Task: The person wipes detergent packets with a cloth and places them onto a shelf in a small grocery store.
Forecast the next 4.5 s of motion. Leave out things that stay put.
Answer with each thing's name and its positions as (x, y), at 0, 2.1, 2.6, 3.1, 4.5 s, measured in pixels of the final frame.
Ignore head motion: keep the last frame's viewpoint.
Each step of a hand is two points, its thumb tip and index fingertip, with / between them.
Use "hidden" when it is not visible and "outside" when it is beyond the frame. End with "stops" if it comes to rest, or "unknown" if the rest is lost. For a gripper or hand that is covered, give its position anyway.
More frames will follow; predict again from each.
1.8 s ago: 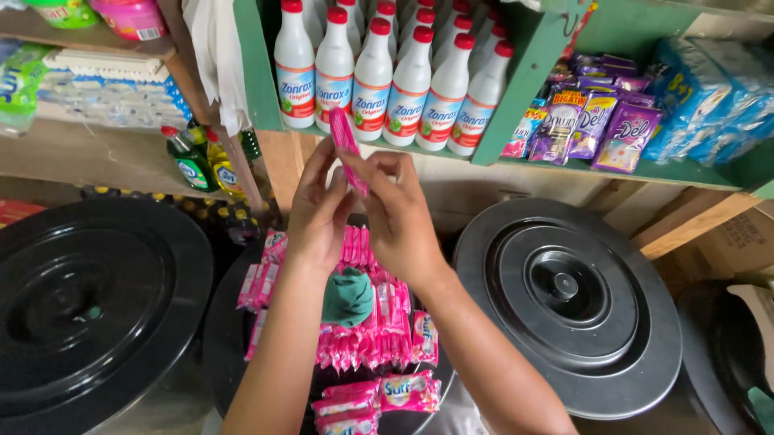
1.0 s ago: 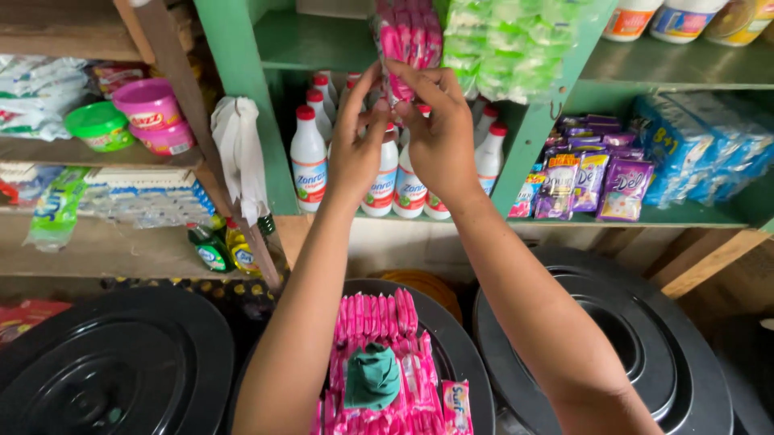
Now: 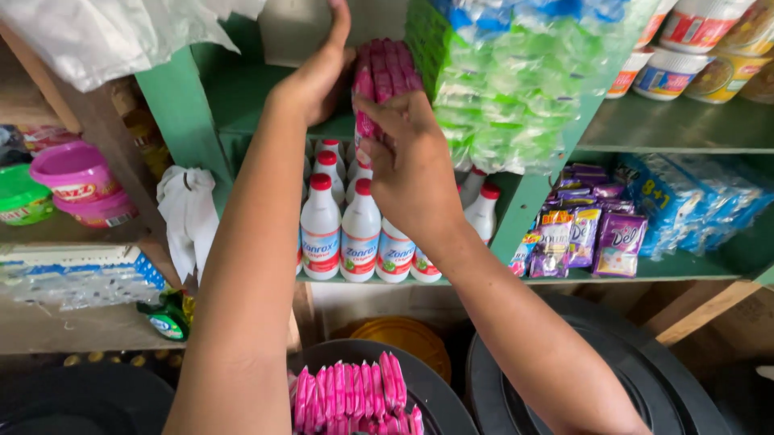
teal cloth: outside outside outside outside (319, 411)
right hand: (371, 148)/(358, 98) (354, 123)/(368, 72) (433, 416)/(420, 396) outside/(420, 431) (330, 401)/(307, 402)

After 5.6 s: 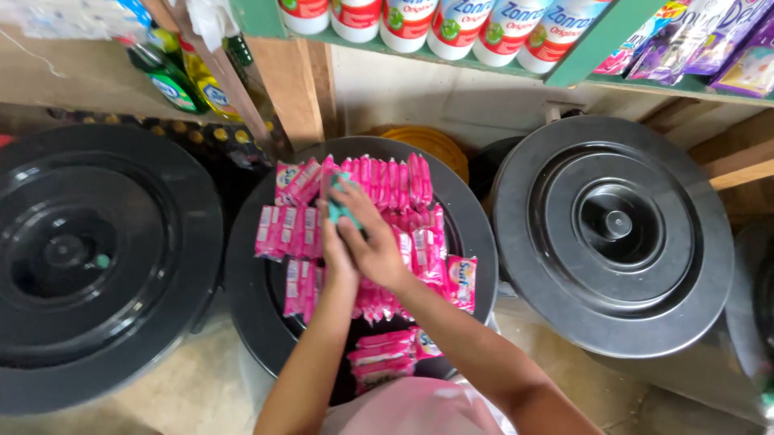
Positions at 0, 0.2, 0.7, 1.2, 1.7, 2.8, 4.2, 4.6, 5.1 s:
teal cloth: (340, 203) (350, 201) (351, 207) (349, 206) (347, 200) (379, 231) (421, 237) (374, 253) (327, 252)
pink Surf detergent packet: (328, 184) (336, 181) (333, 182) (329, 183) (327, 178) (367, 207) (383, 245) (355, 211) (309, 212)
left hand: (323, 207)/(332, 180) (335, 212)/(343, 189) (335, 214)/(338, 191) (328, 207)/(327, 180) (324, 203)/(328, 174) (357, 226)/(373, 189) (365, 241)/(357, 200) (349, 228)/(367, 202) (302, 231)/(317, 203)
right hand: (344, 219)/(337, 189) (350, 216)/(343, 192) (351, 224)/(346, 199) (344, 221)/(338, 195) (344, 210)/(343, 185) (379, 247)/(390, 207) (444, 245)/(418, 215) (378, 274)/(378, 226) (333, 271)/(330, 229)

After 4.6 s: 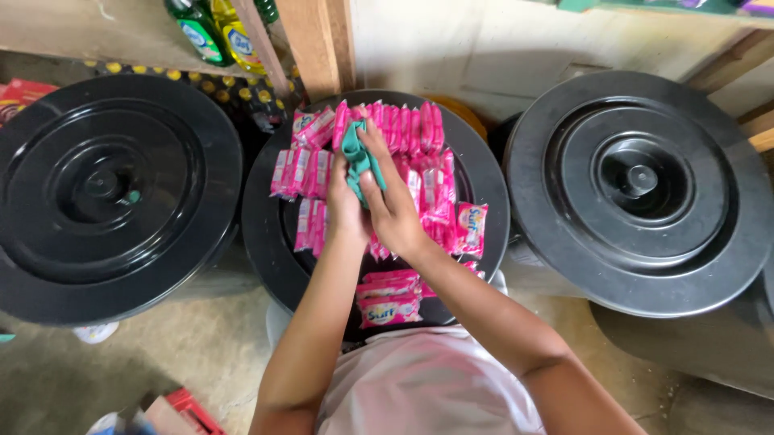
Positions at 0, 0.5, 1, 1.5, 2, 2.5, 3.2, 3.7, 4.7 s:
teal cloth: (359, 160) (314, 159) (282, 172) (278, 190) (341, 177) (401, 177) (398, 190) stops
pink Surf detergent packet: (347, 135) (306, 140) (284, 151) (280, 165) (351, 143) (359, 164) (378, 136) outside outside
left hand: (341, 149)/(359, 129) (298, 156)/(314, 133) (268, 168)/(294, 147) (259, 180)/(298, 155) (315, 152)/(355, 121) (331, 151)/(356, 128) (358, 132)/(363, 101) outside outside
right hand: (360, 173)/(360, 128) (319, 174)/(315, 132) (281, 201)/(288, 150) (276, 215)/(289, 158) (344, 195)/(352, 147) (388, 195)/(399, 152) (385, 173)/(394, 137) outside outside

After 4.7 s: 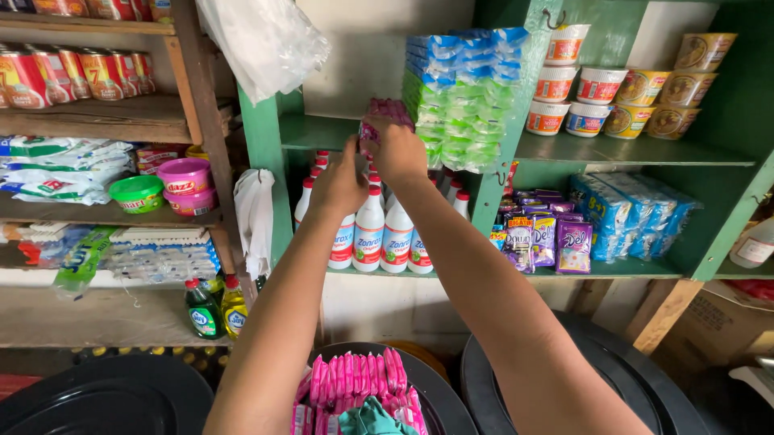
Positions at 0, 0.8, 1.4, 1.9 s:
teal cloth: (373, 421) (373, 421) outside (367, 418)
left hand: (361, 181)/(352, 134) (317, 307)/(297, 274) outside/(294, 406) outside/(280, 417)
right hand: (365, 148)/(366, 121) (369, 340)/(363, 326) (357, 422)/(357, 411) (363, 431)/(356, 415)

